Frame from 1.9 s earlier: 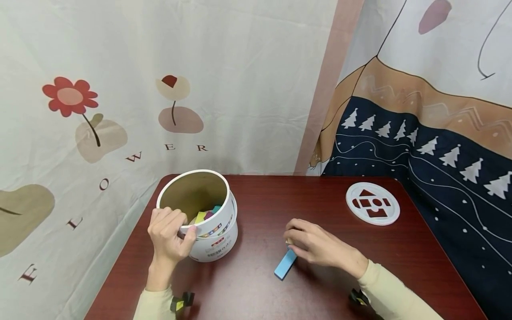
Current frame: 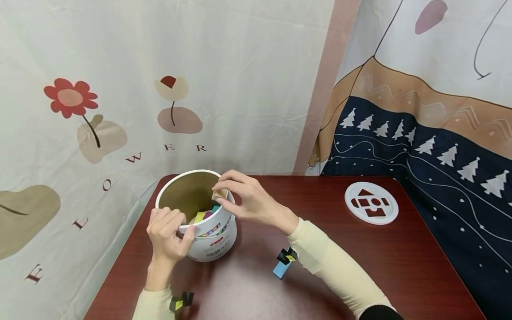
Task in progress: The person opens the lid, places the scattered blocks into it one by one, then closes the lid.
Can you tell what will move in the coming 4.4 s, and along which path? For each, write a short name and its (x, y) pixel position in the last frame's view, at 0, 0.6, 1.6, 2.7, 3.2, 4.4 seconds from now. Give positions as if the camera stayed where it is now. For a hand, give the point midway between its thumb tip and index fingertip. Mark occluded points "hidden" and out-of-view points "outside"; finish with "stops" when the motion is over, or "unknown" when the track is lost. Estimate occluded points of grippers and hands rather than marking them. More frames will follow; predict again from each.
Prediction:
small natural wooden block: (219, 194) (205, 187) hidden hidden hidden hidden
right hand: (209, 197) (195, 190) (185, 189) (189, 186) (209, 196) (255, 241)

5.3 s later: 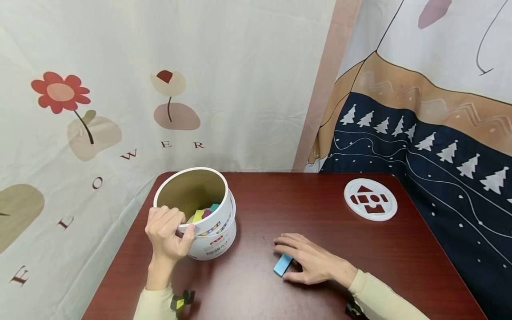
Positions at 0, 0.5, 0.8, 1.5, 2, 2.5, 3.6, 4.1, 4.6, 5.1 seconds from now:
light blue rectangular block: (284, 262) (284, 263) (285, 263) (285, 260) (279, 239) (265, 216) (214, 186) (198, 186) (197, 200) (195, 214)
right hand: (272, 263) (276, 265) (277, 266) (276, 262) (269, 243) (256, 220) (204, 190) (189, 189) (184, 189) (180, 190)

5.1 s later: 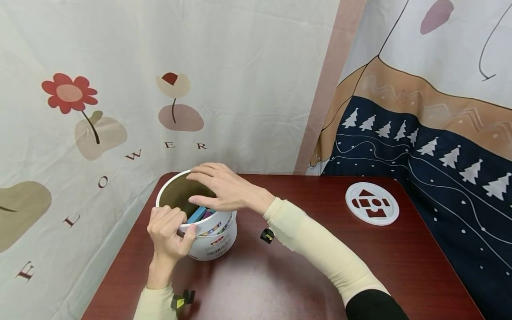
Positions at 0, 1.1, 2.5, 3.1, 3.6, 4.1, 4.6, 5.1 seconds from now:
right hand: (182, 190) (202, 189) (314, 215) (346, 214) (351, 216) (353, 217) (354, 217) (348, 214)

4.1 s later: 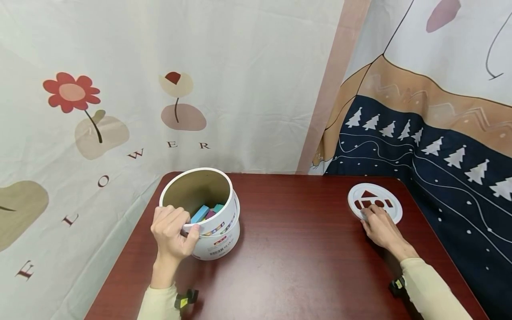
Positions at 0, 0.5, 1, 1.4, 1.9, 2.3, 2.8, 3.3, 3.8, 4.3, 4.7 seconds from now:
white shape-sorter lid: (375, 204) (375, 204) (368, 201) (348, 191) (317, 179) (294, 173) (263, 169) (239, 172) (214, 180) (196, 191) (194, 196)
left hand: (180, 228) (180, 227) (180, 227) (179, 227) (180, 228) (181, 228) (180, 228) (182, 224) (174, 208) (179, 215) (179, 222)
right hand: (356, 217) (357, 217) (352, 215) (334, 209) (306, 200) (285, 195) (258, 194) (236, 196) (217, 203) (206, 210) (204, 215)

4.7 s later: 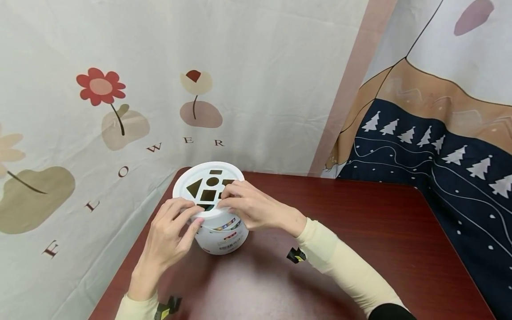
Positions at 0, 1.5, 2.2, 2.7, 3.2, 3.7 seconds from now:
left hand: (193, 214) (189, 190) stops
right hand: (217, 209) (215, 185) (216, 183) (216, 185) (217, 185) (222, 185)

